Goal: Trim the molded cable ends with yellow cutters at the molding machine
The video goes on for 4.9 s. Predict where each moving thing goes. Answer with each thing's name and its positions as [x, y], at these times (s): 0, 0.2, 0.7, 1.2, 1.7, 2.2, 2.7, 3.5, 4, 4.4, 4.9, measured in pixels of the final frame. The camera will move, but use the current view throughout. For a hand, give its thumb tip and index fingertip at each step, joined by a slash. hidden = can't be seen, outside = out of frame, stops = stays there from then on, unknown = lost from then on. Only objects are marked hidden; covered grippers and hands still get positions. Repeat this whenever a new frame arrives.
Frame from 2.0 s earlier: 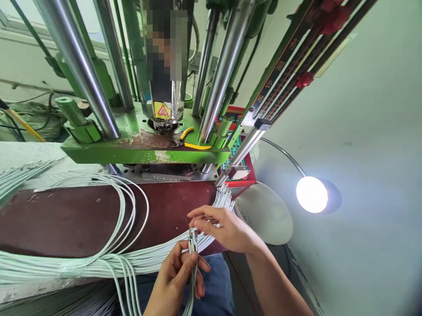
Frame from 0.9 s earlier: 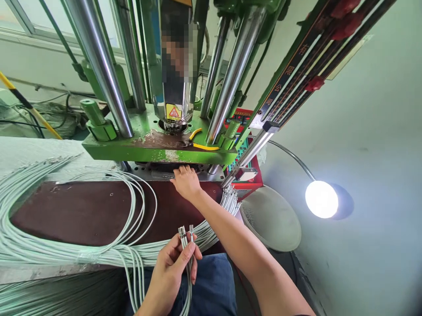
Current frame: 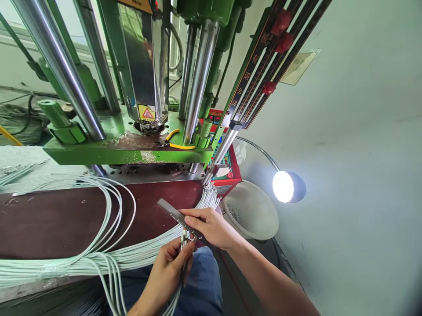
flat metal connector jig bar: [179, 218] [178, 219] [183, 217] [187, 217] [186, 221] [189, 218] [191, 216] [189, 218] [188, 219] [188, 221] [193, 219]
left hand: [197, 240]/[191, 263] [196, 239]/[188, 264] [193, 237]/[194, 245] [196, 238]/[190, 254] [199, 239]/[187, 254] [190, 232]/[187, 238] [191, 235]/[186, 242] [187, 231]/[184, 248] [190, 232]/[184, 242] [193, 229]/[186, 245] [175, 228]/[176, 235]
right hand: [183, 220]/[174, 215] [182, 222]/[174, 216] [186, 219]/[177, 214] [190, 220]/[180, 215] [189, 225]/[179, 220] [191, 221]/[182, 214] [194, 219]/[184, 214] [192, 222]/[181, 216] [191, 223]/[180, 215] [191, 225]/[181, 218] [196, 222]/[186, 217]

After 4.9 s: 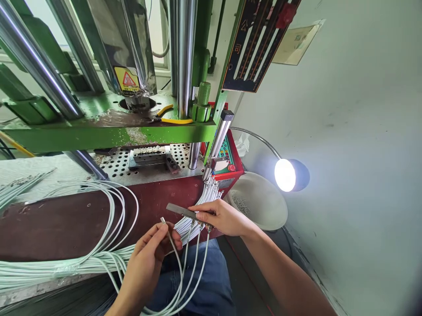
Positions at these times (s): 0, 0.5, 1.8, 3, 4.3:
bunch of four white cables with metal connectors: [190, 251] [190, 250] [187, 250] [185, 249] [185, 238]
left hand: [172, 225]/[175, 231] [185, 226]/[183, 245] [195, 244]/[196, 254] [192, 236]/[193, 245] [195, 254]/[198, 253]
right hand: [196, 217]/[186, 213] [193, 220]/[183, 215] [191, 219]/[181, 213] [187, 220]/[177, 214] [183, 211]/[175, 209]

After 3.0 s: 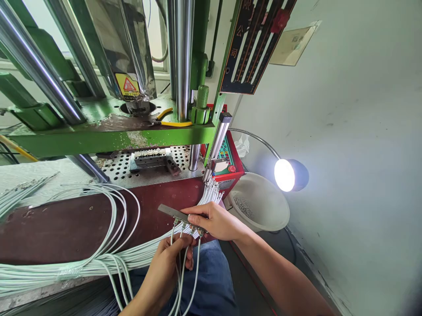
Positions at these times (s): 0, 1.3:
bunch of four white cables with metal connectors: [186, 250] [186, 239]
left hand: [193, 237]/[194, 246] [196, 255]/[199, 253]
right hand: [188, 221]/[178, 215] [183, 212]/[176, 210]

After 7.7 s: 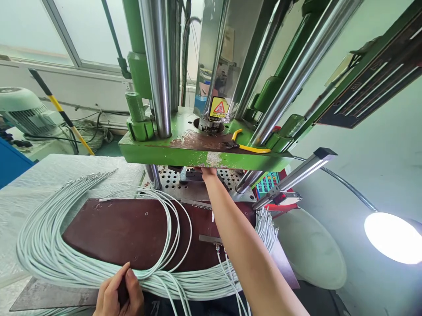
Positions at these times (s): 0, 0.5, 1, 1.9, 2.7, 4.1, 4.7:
bunch of four white cables with metal connectors: [228, 268] [228, 268] [228, 268] [228, 268] [231, 275] [259, 255] [250, 251]
flat metal connector jig bar: [218, 241] [218, 241] [218, 241] [218, 241] [218, 239] [244, 212] [233, 214]
flat metal connector jig bar: [200, 205] [200, 205] [200, 205] [221, 201] [215, 204] stops
white molded plastic runner: hidden [220, 203] [316, 240] hidden hidden hidden hidden

